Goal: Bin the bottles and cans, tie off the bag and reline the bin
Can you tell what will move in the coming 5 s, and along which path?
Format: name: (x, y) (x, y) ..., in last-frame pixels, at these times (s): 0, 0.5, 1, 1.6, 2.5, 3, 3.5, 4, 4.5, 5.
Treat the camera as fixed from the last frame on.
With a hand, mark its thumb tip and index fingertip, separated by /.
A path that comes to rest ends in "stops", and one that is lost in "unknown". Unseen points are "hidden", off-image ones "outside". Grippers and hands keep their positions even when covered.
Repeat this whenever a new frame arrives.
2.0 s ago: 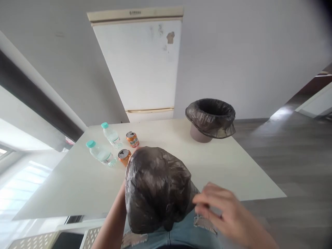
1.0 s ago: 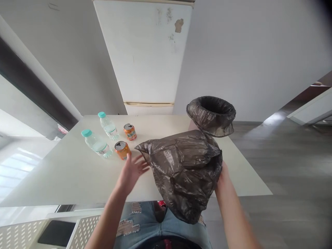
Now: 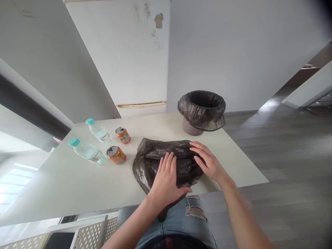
loose black trash bag: (163, 166) (168, 159) (173, 160) (174, 161) (171, 168) (171, 163) (170, 162) (169, 159) (175, 161) (171, 161)
left hand: (187, 187)/(177, 158) (160, 180)/(161, 161) (142, 182)/(153, 175) (170, 149)/(167, 136) (170, 160)/(163, 149) (171, 186)/(169, 164) (160, 171)/(159, 148) (145, 165)/(145, 160) (151, 175)/(153, 162) (172, 181)/(164, 155)
right hand: (195, 158)/(187, 151) (198, 160)/(194, 154) (206, 166)/(201, 170) (198, 160)/(195, 156) (180, 160)/(177, 149) (189, 188)/(175, 161) (191, 175)/(180, 147) (199, 162)/(192, 147) (211, 157)/(200, 155) (207, 157)/(197, 150)

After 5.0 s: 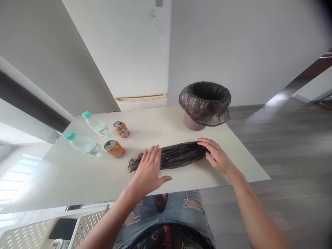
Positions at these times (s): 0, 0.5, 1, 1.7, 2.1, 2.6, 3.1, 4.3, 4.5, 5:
loose black trash bag: (170, 156) (163, 157) (170, 153) (168, 154) (168, 154) (164, 154) (163, 154) (167, 154) stops
left hand: (170, 176)/(163, 150) (195, 155)/(191, 143) (172, 156)/(168, 144) (145, 162)/(142, 149) (143, 162)/(140, 150) (199, 148)/(194, 137) (197, 145)/(190, 137) (142, 159)/(138, 148) (142, 159)/(138, 147) (142, 159)/(134, 146)
right hand: (207, 152)/(197, 145) (194, 149)/(188, 141) (193, 150)/(188, 140) (193, 149)/(191, 138) (197, 147)/(195, 137) (198, 149)/(196, 137) (197, 148)/(195, 138) (197, 147)/(195, 138) (196, 146)/(198, 137) (203, 140)/(205, 142)

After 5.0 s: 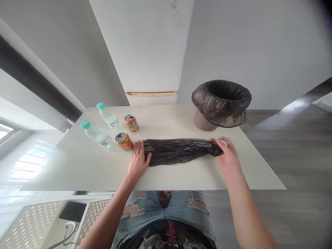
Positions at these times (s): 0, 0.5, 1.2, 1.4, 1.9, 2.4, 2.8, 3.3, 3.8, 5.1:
loose black trash bag: (178, 151) (185, 160) (189, 151) (173, 152) (168, 152) (159, 155) (163, 153) (164, 153) (164, 153) (166, 165)
left hand: (150, 153)/(143, 140) (149, 153)/(147, 143) (154, 159)/(156, 151) (153, 158)/(155, 150) (152, 157)/(154, 150) (150, 155)/(153, 145) (168, 153)/(167, 142) (164, 154)/(165, 143) (159, 160)/(159, 153) (153, 162)/(156, 152)
right hand: (216, 141)/(217, 143) (213, 158)/(214, 155) (214, 141)/(217, 138) (187, 142)/(189, 130) (157, 159)/(156, 142) (166, 156)/(166, 143) (167, 155)/(166, 143) (170, 154)/(166, 143) (175, 157)/(172, 150) (180, 159)/(178, 157)

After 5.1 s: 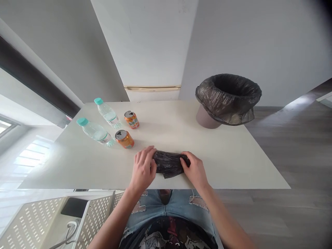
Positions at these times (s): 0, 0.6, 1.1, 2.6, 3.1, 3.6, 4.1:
loose black trash bag: (168, 163) (162, 163) (148, 158) (171, 169) (171, 164) (158, 157) (172, 170)
left hand: (154, 160)/(158, 150) (153, 165)/(161, 158) (168, 171)/(169, 156) (156, 171)/(154, 175) (159, 166)/(154, 175) (153, 153)/(163, 156) (175, 166)/(169, 176)
right hand: (183, 157)/(180, 155) (172, 166)/(168, 157) (171, 164)/(166, 155) (192, 165)/(187, 172) (187, 158)/(183, 164) (162, 174)/(161, 173) (168, 163)/(171, 166)

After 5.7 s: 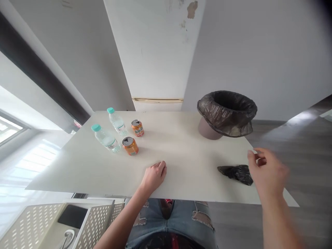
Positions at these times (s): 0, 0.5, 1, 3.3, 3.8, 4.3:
small mauve bin with black liner: (225, 114) (222, 115) (217, 118) (173, 132) stops
clear plastic bottle with teal cap: (106, 139) (106, 139) (106, 139) (78, 127) hidden hidden
right hand: (251, 152)/(253, 148) (221, 122)/(234, 113) (213, 120)/(221, 118) (78, 134)/(81, 125) (78, 140)/(79, 133) (81, 148)/(82, 144)

